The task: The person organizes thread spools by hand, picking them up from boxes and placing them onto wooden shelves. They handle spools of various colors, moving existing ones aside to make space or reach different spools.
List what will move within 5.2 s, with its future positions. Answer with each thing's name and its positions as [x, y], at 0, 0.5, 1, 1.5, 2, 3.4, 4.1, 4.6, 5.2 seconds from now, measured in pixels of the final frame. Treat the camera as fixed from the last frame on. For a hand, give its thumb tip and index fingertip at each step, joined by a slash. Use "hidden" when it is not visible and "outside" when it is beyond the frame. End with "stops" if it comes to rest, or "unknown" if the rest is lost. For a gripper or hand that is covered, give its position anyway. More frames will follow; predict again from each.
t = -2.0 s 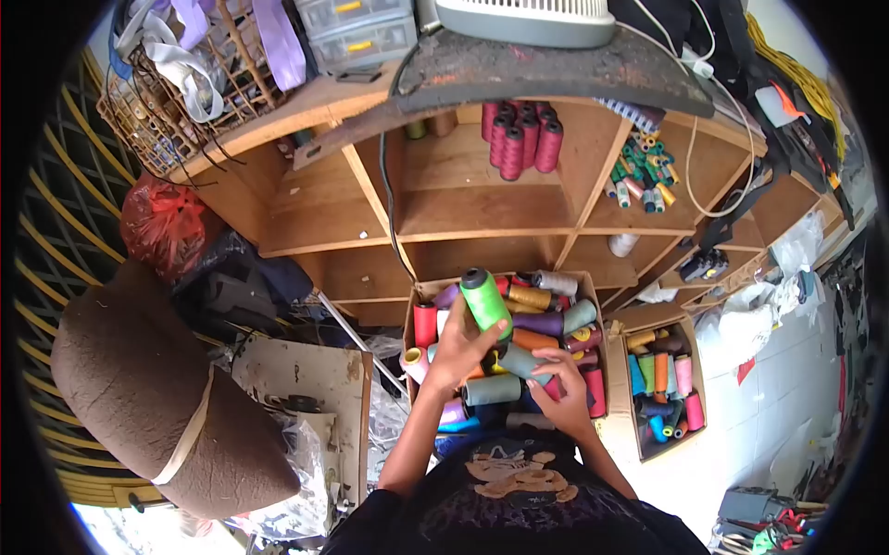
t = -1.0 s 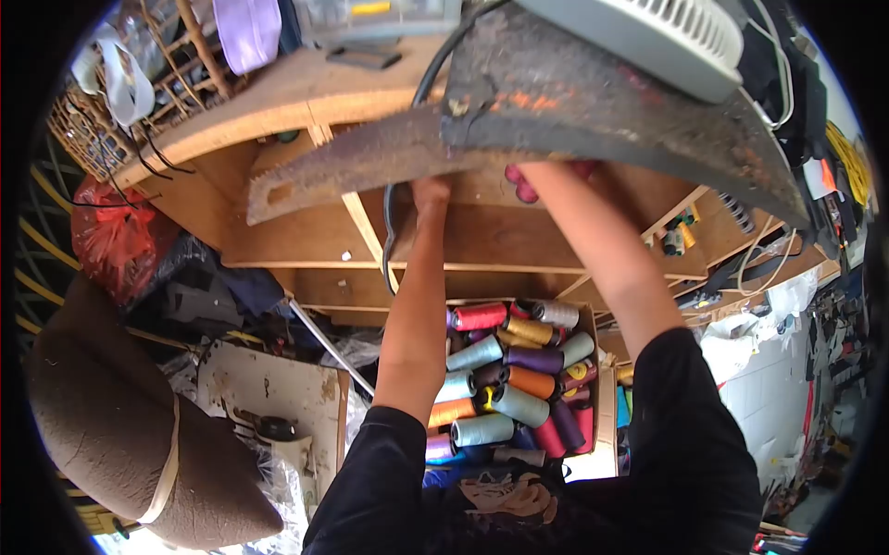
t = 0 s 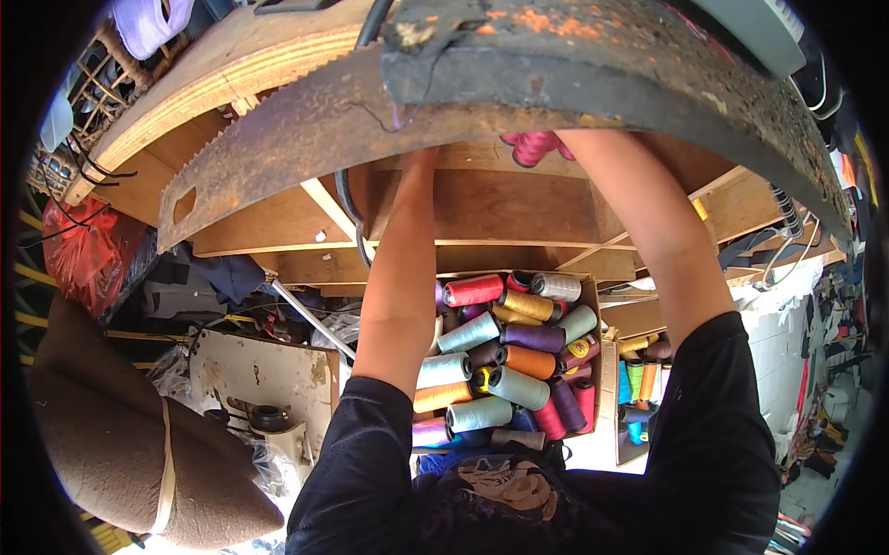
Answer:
tan thread spool: hidden hidden hidden hidden hidden [574, 369] [461, 287] [521, 159] [509, 172]
left hand: [442, 101]/[421, 81] [445, 109]/[423, 86] [442, 118]/[422, 94] [444, 121]/[425, 95] [442, 115]/[425, 90] [486, 203]/[470, 175] [504, 351]/[482, 302] [571, 197]/[545, 156] [540, 221]/[540, 185]
right hand: [470, 77]/[470, 69] [471, 76]/[471, 68] [468, 77]/[468, 71] [474, 73]/[474, 68] [470, 108]/[471, 99] [636, 378]/[621, 364] [563, 406]/[569, 376] [602, 416]/[618, 399] [624, 419]/[635, 415]

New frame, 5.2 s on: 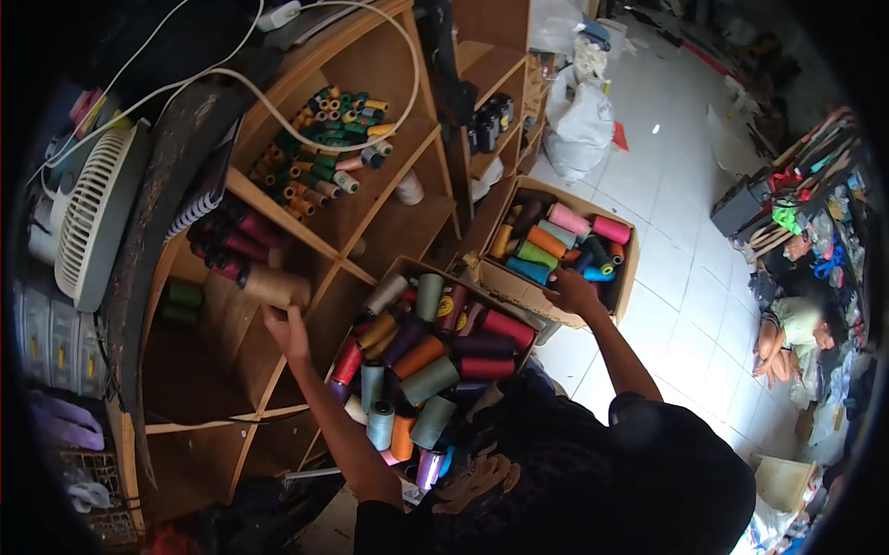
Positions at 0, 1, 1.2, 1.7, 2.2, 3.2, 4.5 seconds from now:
tan thread spool: [275, 287] hidden hidden hidden [607, 289] stops
left hand: [293, 301]/[274, 284] [519, 347]/[507, 311] [474, 364]/[463, 339] [423, 423]/[400, 404] [394, 453]/[361, 450] [389, 461]/[371, 456] [259, 336]/[207, 342]
right hand: [545, 295]/[554, 278] [595, 281]/[615, 250] [595, 273]/[610, 243] [579, 238]/[584, 223] [594, 253]/[605, 246] [501, 287]/[504, 246] [208, 304]/[206, 282]

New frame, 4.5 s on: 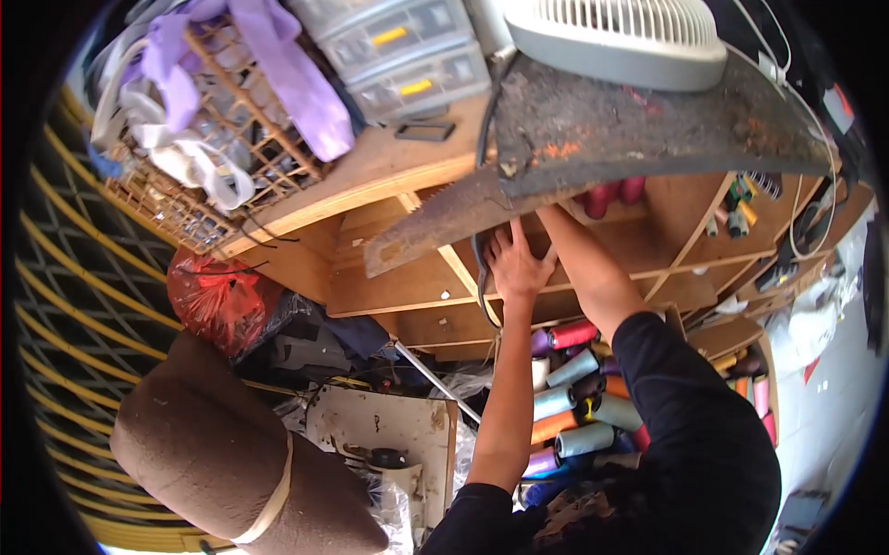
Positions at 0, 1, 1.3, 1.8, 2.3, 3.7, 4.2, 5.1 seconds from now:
lime green thread spool: [727, 400] [727, 400] [727, 400] [727, 400] [727, 400] [765, 407] [755, 412] [734, 435]
left hand: [557, 249]/[509, 204] [559, 242]/[512, 212] [560, 245]/[510, 220] [552, 244]/[505, 220] [547, 242]/[507, 222] [684, 344]/[678, 311] [683, 441]/[689, 404] [560, 464]/[552, 437]
right hand: [511, 173]/[526, 156] [605, 354]/[596, 331] [714, 397]/[720, 385] [717, 413]/[728, 415] [723, 412]/[726, 415] [776, 420]/[781, 421] [776, 416]/[781, 421] [696, 419]/[703, 406]

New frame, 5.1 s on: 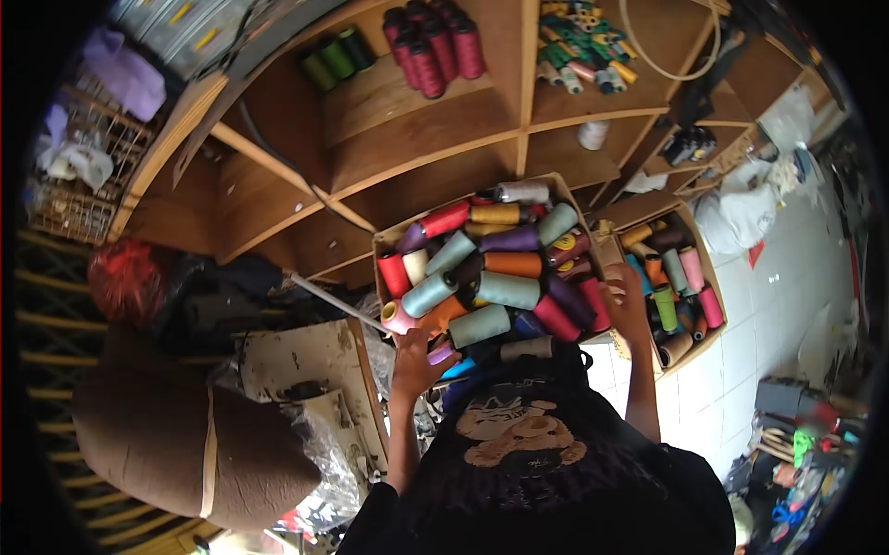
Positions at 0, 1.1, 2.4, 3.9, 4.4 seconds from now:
shiny lilac thread spool: [440, 354] [436, 362] [438, 324] hidden hidden
teal thread spool: hidden [224, 136] [224, 136] [224, 136] [252, 119]
left hand: [456, 356]/[436, 327] [430, 383]/[416, 356] [451, 332]/[426, 316] [243, 135]/[214, 151] [265, 115]/[252, 120]
right hand: [601, 287]/[606, 272] [573, 327]/[581, 287] [570, 322]/[579, 286] [558, 295]/[556, 263] [553, 290]/[554, 258]

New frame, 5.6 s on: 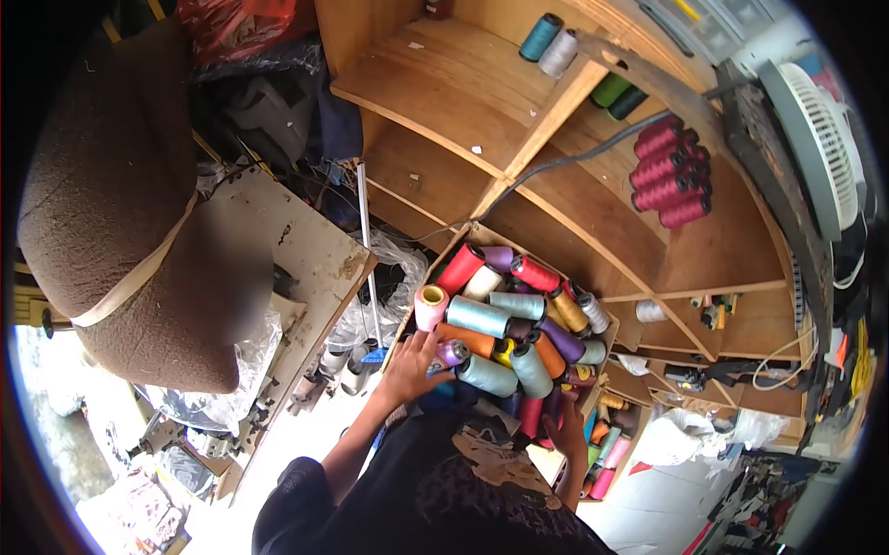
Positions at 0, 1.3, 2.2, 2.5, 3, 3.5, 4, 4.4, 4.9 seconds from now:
shiny lilac thread spool: [449, 355] [456, 368] [433, 367] [433, 368] [433, 368] [433, 368] hidden hidden hidden
red thread spool with yellow label: [535, 273] [535, 273] [525, 272] [546, 286] [497, 250] [446, 43] [455, 13] [464, 4] [464, 11]
left hand: [450, 372]/[440, 331] [462, 396]/[480, 360] [432, 398]/[442, 343] [460, 387]/[461, 305] [504, 279]/[496, 236] [469, 65]/[449, 47] [462, 30]/[442, 8] [457, 19]/[450, 8] [474, 23]/[447, 12]
right hand: [543, 418]/[564, 393] [509, 414]/[526, 387] [531, 282]/[537, 264] [527, 294]/[546, 278] [535, 291]/[514, 254] [516, 212]/[548, 172] stops

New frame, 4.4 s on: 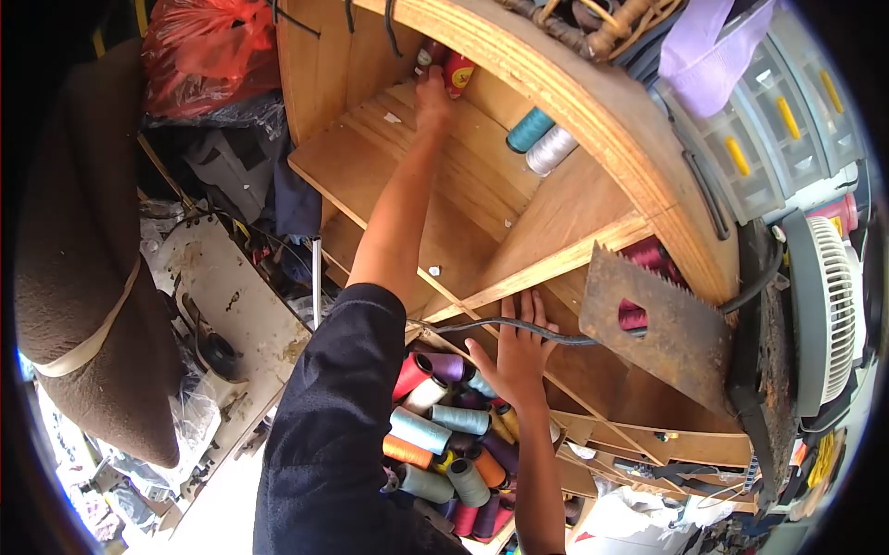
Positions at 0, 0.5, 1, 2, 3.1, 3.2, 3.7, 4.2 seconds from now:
red thread spool with yellow label: [457, 72] [455, 81] [454, 87] [533, 125] stops
red thread spool: [410, 375] [410, 375] [410, 375] [410, 375] [397, 382] [390, 389] [514, 455] [498, 442]
left hand: [447, 88]/[441, 73] [464, 95]/[437, 78] [449, 96]/[438, 79] [378, 481]/[374, 446] [396, 397]/[410, 357] [388, 398]/[398, 355] [495, 472]/[512, 452] [495, 471]/[517, 418]
right hand: [469, 345]/[510, 296] [469, 348]/[506, 301] [466, 351]/[502, 303] [499, 360]/[523, 327] [501, 551]/[521, 542] [503, 551]/[522, 542] [483, 537]/[499, 520] [494, 536]/[512, 528]

